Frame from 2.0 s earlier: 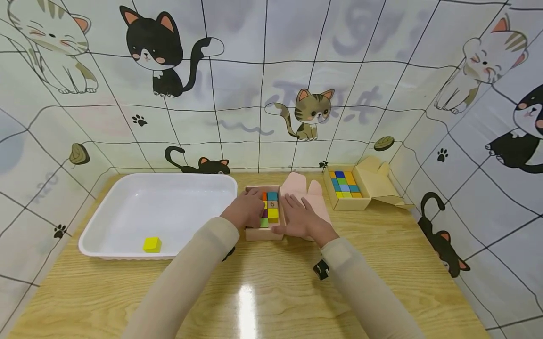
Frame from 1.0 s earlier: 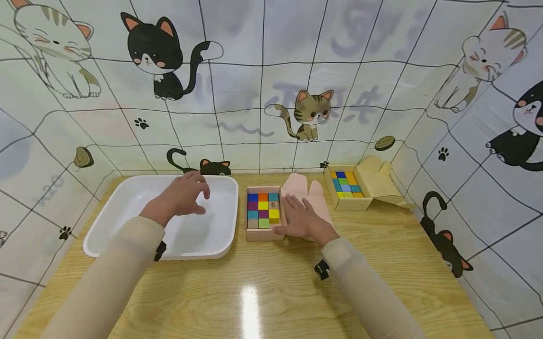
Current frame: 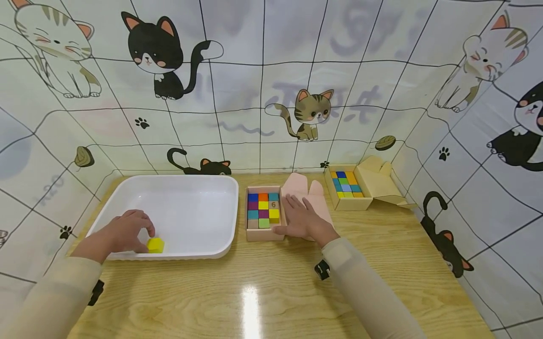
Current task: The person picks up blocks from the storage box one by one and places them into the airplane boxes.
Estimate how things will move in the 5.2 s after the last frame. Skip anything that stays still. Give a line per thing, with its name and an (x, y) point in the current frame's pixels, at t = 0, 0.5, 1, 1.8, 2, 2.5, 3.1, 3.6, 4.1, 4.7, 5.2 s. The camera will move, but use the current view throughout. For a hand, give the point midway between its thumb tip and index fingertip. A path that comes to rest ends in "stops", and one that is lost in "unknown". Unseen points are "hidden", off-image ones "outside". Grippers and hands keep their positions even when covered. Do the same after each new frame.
yellow cube block: (156, 246) (156, 246) (157, 246) (167, 222) (174, 217) (200, 210) (239, 205) (266, 210) (276, 218) (275, 221) (275, 223)
left hand: (154, 246) (154, 248) (155, 247) (165, 224) (171, 220) (198, 211) (238, 207) (265, 211) (276, 221) stops

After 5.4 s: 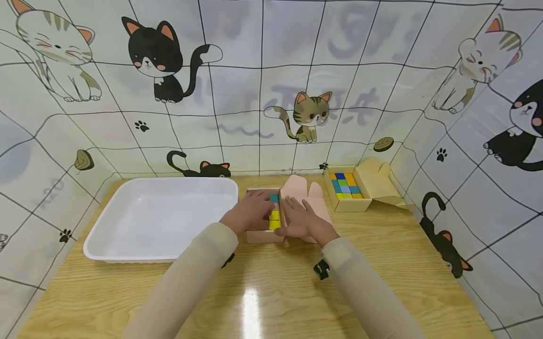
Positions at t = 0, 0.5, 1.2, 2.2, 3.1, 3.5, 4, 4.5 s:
pink cardboard airplane box: (277, 214) (277, 214) (278, 213) (279, 221) (287, 230) (289, 232) (289, 233) hidden
left hand: (271, 221) (241, 216) (239, 231) unknown

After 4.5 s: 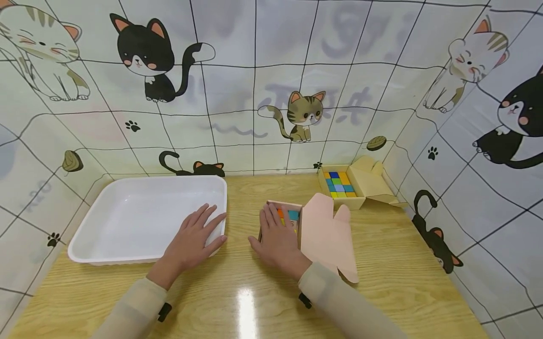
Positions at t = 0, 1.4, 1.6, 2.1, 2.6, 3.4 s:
pink cardboard airplane box: hidden (343, 231) (345, 235) (355, 232) (363, 231) (369, 228)

